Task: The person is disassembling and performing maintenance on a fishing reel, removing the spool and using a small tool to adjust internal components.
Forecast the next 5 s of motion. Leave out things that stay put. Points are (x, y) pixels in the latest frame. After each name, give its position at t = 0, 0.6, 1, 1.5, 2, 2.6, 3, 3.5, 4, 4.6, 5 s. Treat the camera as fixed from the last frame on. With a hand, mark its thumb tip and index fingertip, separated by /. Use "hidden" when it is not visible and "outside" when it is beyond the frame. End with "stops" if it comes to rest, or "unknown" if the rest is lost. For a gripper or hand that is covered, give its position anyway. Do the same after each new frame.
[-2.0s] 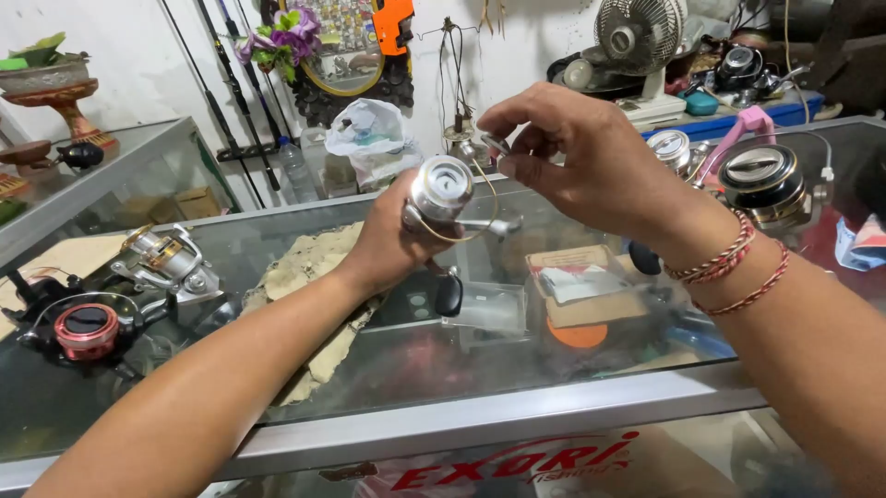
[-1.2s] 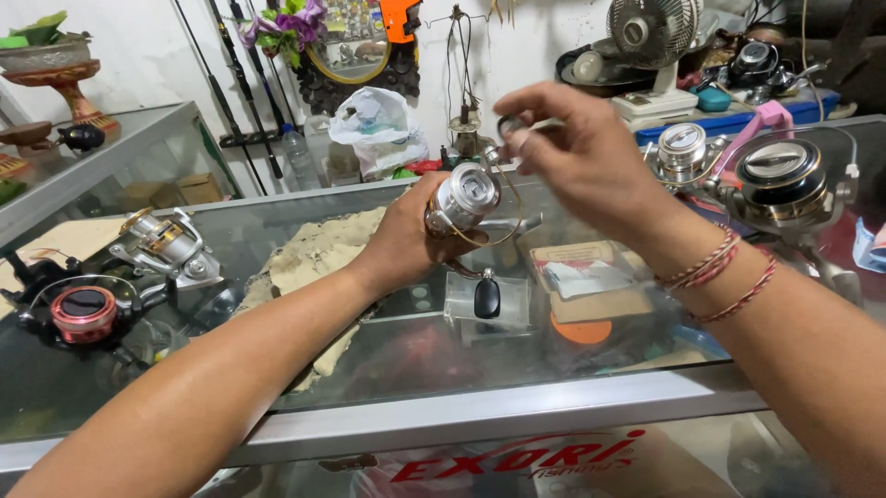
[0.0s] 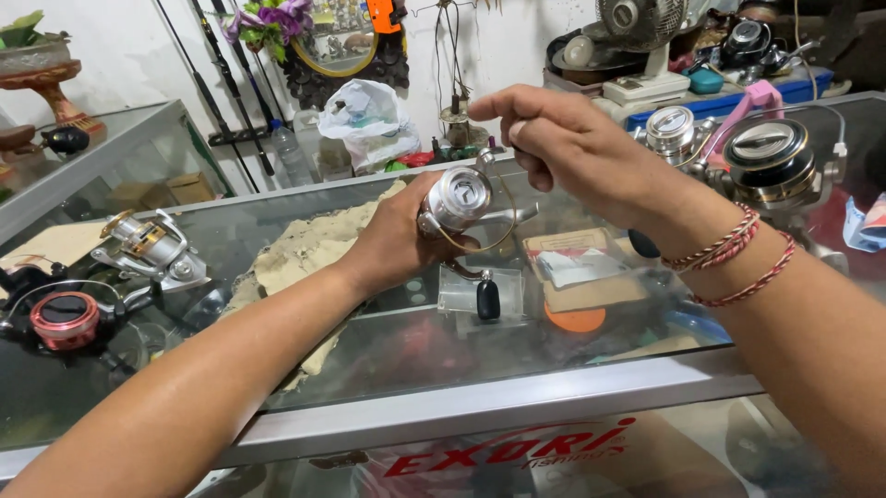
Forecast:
round silver drag knob: hidden (486, 158) (488, 162) (486, 178) (485, 188) (488, 185) (485, 187) (479, 191) (477, 192) (473, 194) (485, 190)
right hand: (517, 129)/(471, 125) (475, 167)/(465, 153) (487, 168)/(487, 154) (489, 190)/(481, 175) (499, 195)/(481, 189) (498, 199)/(490, 186) (500, 198)/(490, 192) (495, 194)/(477, 191) (498, 186)/(516, 202) (521, 180)/(501, 194) (507, 179)/(508, 195)

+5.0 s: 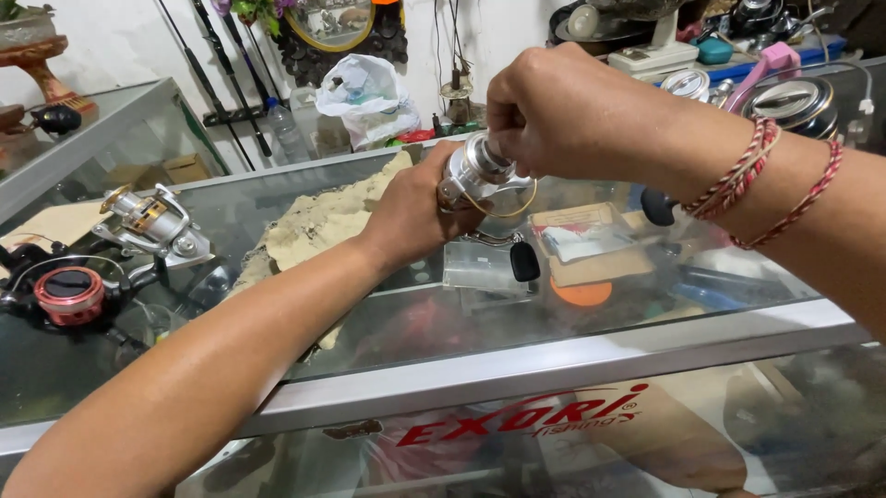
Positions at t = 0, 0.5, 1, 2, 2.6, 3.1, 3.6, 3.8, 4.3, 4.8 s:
right hand: (516, 139)/(517, 155) (500, 146)/(503, 149) (511, 134)/(512, 138) (484, 139)/(512, 156) (508, 152)/(497, 154) (475, 154)/(480, 171) (485, 169)/(486, 180) (511, 147)/(506, 152) (512, 166)/(507, 159) (513, 155)/(507, 159)

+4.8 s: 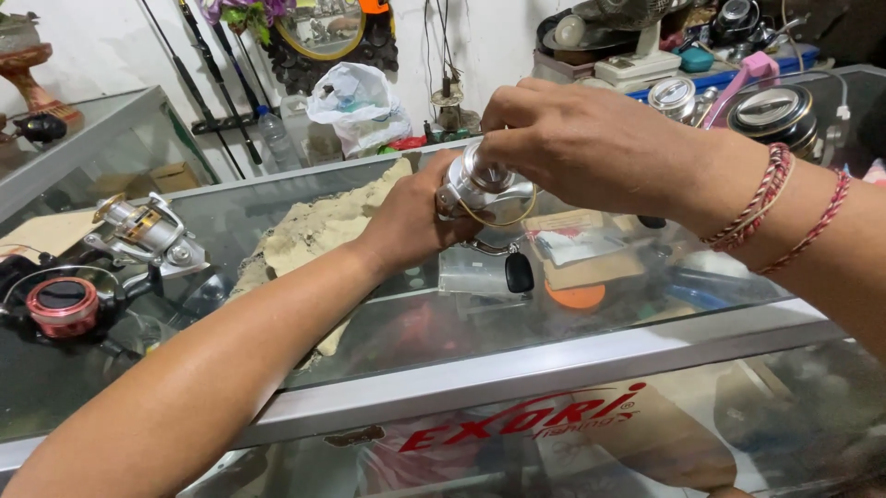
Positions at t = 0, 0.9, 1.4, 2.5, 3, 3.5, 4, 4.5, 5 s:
silver spinning reel: (480, 191) (474, 192) (475, 200) (565, 151) (620, 150) (627, 128) stops
round silver drag knob: (489, 169) (487, 167) (486, 179) hidden hidden (618, 105) stops
worn beige cloth: (318, 234) (318, 234) (318, 234) (318, 234) (318, 234) (318, 234) (354, 274) (413, 277) (409, 276)
silver and gold spinning reel: (152, 234) (152, 234) (152, 234) (152, 234) (152, 234) (152, 234) (152, 234) (176, 243) (224, 178)
silver spool with gold rim: (123, 216) (123, 216) (123, 216) (123, 216) (123, 216) (123, 216) (123, 216) (164, 189) (208, 159)
left hand: (486, 222)/(476, 161) (489, 226)/(480, 166) (488, 226)/(480, 160) (480, 209)/(477, 187) (463, 153)/(457, 136) (274, 94)/(246, 71) (184, 197)/(137, 171) (189, 203)/(181, 204) (230, 128)/(235, 136)
right hand: (506, 162)/(501, 166) (490, 150)/(498, 156) (471, 144)/(528, 162) (541, 145)/(590, 131) (570, 131)/(630, 107) (496, 191)/(480, 143) (406, 341)/(381, 302) (439, 281)/(411, 244) (440, 280)/(428, 256)

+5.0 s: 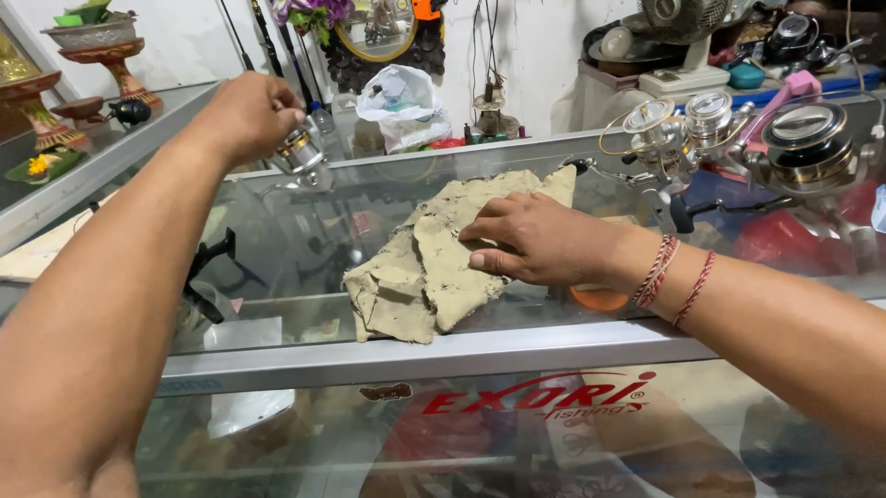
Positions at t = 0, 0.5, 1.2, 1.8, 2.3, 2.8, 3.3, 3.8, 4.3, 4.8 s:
worn beige cloth: (446, 253) (450, 261) (450, 261) (450, 261) (450, 261) (438, 271) (472, 292) stops
silver and gold spinning reel: (300, 156) (497, 151) (530, 115) (514, 140) (434, 132) (439, 142) (457, 157) (468, 178) stops
silver spool with gold rim: (291, 140) (492, 123) (549, 92) (527, 103) (456, 110) (457, 121) (478, 138) (495, 157) (502, 169) (496, 163)
small silver drag knob: hidden hidden (549, 80) (526, 90) (474, 106) (467, 114) (486, 138) (510, 161) (519, 175) (519, 171)
left hand: (302, 117)/(305, 125) (510, 108)/(498, 99) (414, 79)/(420, 19) (500, 177)/(521, 121) (469, 158)/(456, 92) (473, 158)/(447, 108) (475, 179)/(458, 124) (486, 192)/(483, 138) (487, 199)/(489, 148) (491, 194)/(488, 140)
right hand: (472, 259)/(462, 240) (486, 191)/(492, 131) (513, 155)/(528, 93) (513, 163)/(499, 123) (499, 175)/(502, 153) (463, 261)/(473, 259) (520, 169)/(504, 144) (511, 154)/(522, 168) (515, 185)/(516, 171) (511, 158)/(499, 160)

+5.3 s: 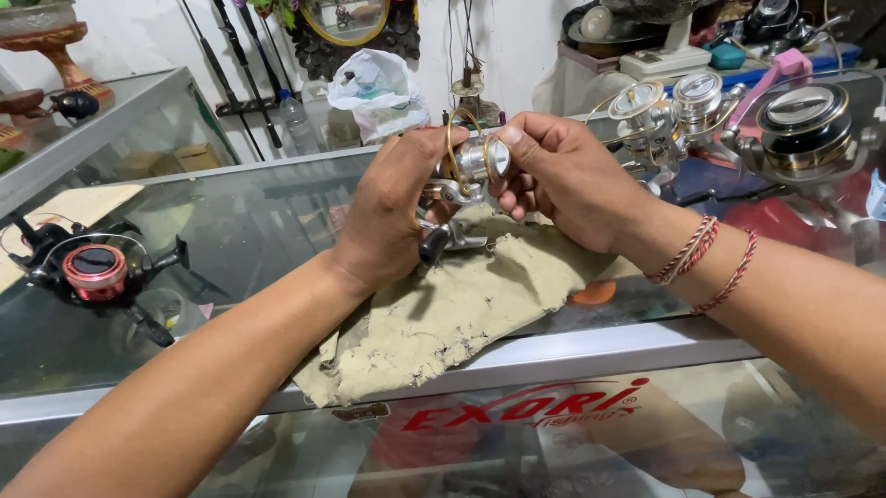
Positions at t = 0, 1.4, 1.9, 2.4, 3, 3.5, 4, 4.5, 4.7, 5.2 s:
silver and gold spinning reel: (451, 180) (464, 191) (459, 184) (447, 175) (454, 183) (470, 191) (461, 189) (473, 199) (460, 189) (470, 201)
silver spool with gold rim: (482, 160) (493, 167) (488, 161) (479, 154) (484, 160) (496, 169) (487, 165) (496, 176) (484, 163) (497, 174)
small silver drag knob: (500, 159) (511, 166) (504, 158) (497, 151) (501, 157) (504, 159) (507, 160) (503, 160) (501, 160) (515, 174)
left hand: (471, 193)/(467, 129) (444, 186)/(468, 139) (432, 185)/(462, 130) (444, 175)/(454, 124) (456, 170)/(455, 123) (443, 168)/(475, 134) (457, 186)/(465, 133) (482, 194)/(479, 147) (448, 190)/(463, 134) (460, 178)/(476, 141)
right hand: (505, 128)/(491, 152) (509, 132)/(521, 169) (512, 139)/(506, 160) (511, 163)/(499, 149) (518, 161)/(502, 150) (516, 150)/(519, 163) (522, 150)/(507, 151) (512, 164)/(509, 167) (504, 183)/(496, 149) (514, 146)/(518, 169)

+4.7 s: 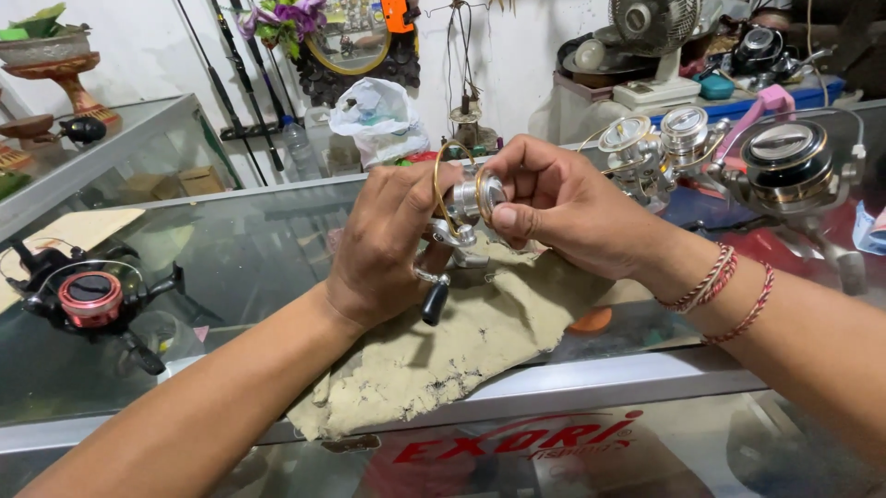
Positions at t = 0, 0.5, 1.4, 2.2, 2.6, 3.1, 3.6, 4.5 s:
silver and gold spinning reel: (453, 223) (462, 235) (452, 212) (438, 188) (418, 202) (434, 201) (435, 200) (413, 187)
silver spool with gold rim: (476, 198) (488, 209) (477, 191) (468, 168) (450, 176) (460, 176) (465, 180) (472, 157)
small silver drag knob: (493, 195) (506, 209) (495, 190) (487, 166) (483, 171) (478, 176) (483, 180) (515, 152)
left hand: (441, 223)/(456, 171) (452, 212)/(467, 178) (426, 194)/(455, 166) (404, 209)/(434, 145) (433, 206)/(431, 154) (419, 201)/(439, 153) (420, 203)/(438, 158) (436, 194)/(417, 145)
right hand: (495, 218)/(488, 184) (504, 183)/(510, 204) (492, 195)/(501, 191) (497, 162)/(496, 166) (484, 182)/(479, 195) (477, 174)/(476, 159) (485, 172)/(479, 170) (483, 176)/(473, 127)

